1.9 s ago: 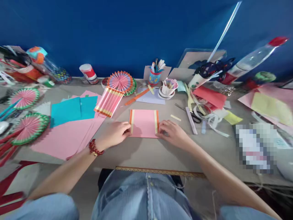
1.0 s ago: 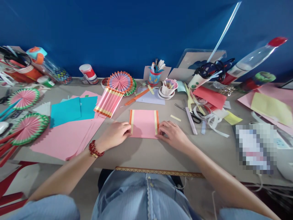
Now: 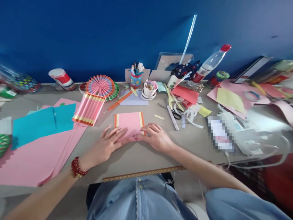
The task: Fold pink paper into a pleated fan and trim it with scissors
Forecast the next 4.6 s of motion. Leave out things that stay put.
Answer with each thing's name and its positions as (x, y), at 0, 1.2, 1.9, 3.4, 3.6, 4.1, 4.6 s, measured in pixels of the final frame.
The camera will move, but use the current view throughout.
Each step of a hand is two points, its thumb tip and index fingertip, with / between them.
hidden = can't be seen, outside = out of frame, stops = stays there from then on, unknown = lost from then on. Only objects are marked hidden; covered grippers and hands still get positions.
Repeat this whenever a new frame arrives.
left hand: (113, 143)/(131, 139) (115, 155)/(123, 141) (113, 154)/(121, 141) (127, 137)/(126, 136) (122, 142)/(124, 142) (122, 142)/(121, 144) (123, 136)/(122, 139)
right hand: (145, 137)/(137, 137) (151, 149)/(143, 138) (138, 144)/(135, 138) (145, 139)/(142, 140) (146, 140)/(144, 142) (147, 140)/(144, 140) (147, 135)/(146, 137)

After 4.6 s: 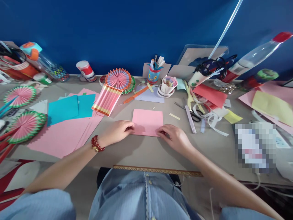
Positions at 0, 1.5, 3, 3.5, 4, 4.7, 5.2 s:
left hand: (135, 130)/(133, 132) (135, 129)/(132, 130) (135, 130)/(132, 131) (135, 129)/(132, 130) (135, 129)/(132, 131) (132, 131)/(139, 129) (133, 134)/(146, 133)
right hand: (159, 133)/(158, 134) (160, 131)/(162, 134) (160, 131)/(161, 133) (160, 131)/(161, 133) (161, 131)/(161, 133) (163, 132)/(157, 132) (161, 136)/(152, 134)

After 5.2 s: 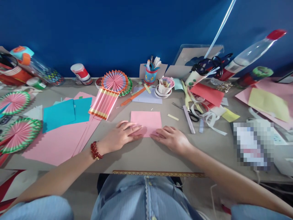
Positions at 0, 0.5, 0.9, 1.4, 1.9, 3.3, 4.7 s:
left hand: (131, 138)/(145, 136) (141, 164)/(151, 140) (133, 164)/(140, 138) (124, 142)/(127, 143) (135, 151)/(137, 140) (129, 139)/(131, 140) (127, 132)/(126, 136)
right hand: (160, 138)/(151, 137) (171, 140)/(161, 136) (173, 141)/(162, 137) (154, 137)/(153, 140) (152, 137)/(150, 139) (158, 141)/(156, 143) (154, 133)/(158, 136)

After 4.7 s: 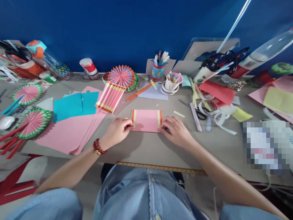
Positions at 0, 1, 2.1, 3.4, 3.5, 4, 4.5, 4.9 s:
left hand: (132, 126)/(131, 129) (131, 126)/(131, 130) (133, 127)/(131, 130) (129, 127)/(141, 126) (129, 129)/(144, 129) (135, 144)/(145, 129) (129, 141)/(137, 128) (129, 141)/(136, 128)
right hand: (159, 128)/(163, 131) (160, 127)/(162, 129) (159, 128)/(163, 128) (161, 128)/(160, 129) (162, 129)/(160, 130) (166, 136)/(161, 131) (167, 139)/(161, 130) (163, 139)/(160, 126)

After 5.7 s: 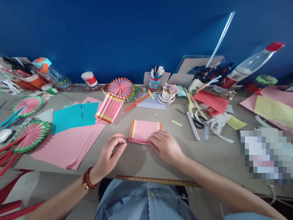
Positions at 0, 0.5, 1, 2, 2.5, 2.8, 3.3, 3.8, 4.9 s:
pink paper with orange and yellow edge stripes: (145, 131) (146, 131) (146, 125) (145, 135) stops
left hand: (124, 144)/(126, 144) (137, 142)/(137, 145) (132, 136)/(140, 130) (134, 143)/(133, 143) (134, 139)/(132, 141) stops
right hand: (150, 141)/(150, 143) (146, 156)/(138, 145) (161, 138)/(153, 137) (152, 146)/(152, 146) (152, 141)/(150, 142) (152, 141)/(150, 142) (152, 141)/(150, 143) (158, 140)/(157, 142) (160, 141)/(160, 143)

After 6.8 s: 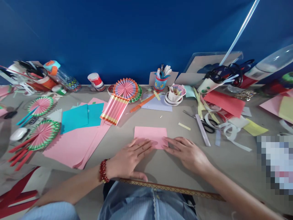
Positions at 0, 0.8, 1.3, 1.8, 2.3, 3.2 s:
pink paper with orange and yellow edge stripes: (151, 137) (149, 139) (145, 135) (145, 139) (151, 141) (152, 140)
left hand: (146, 181)/(153, 147) (133, 153)/(133, 136) (140, 158)/(141, 149) (136, 147)/(143, 139) (146, 144)/(149, 140) (136, 148)/(138, 149)
right hand: (179, 151)/(163, 148) (152, 152)/(152, 149) (152, 149)/(150, 149) (157, 159)/(149, 156) (162, 148)/(151, 145) (171, 152)/(165, 151)

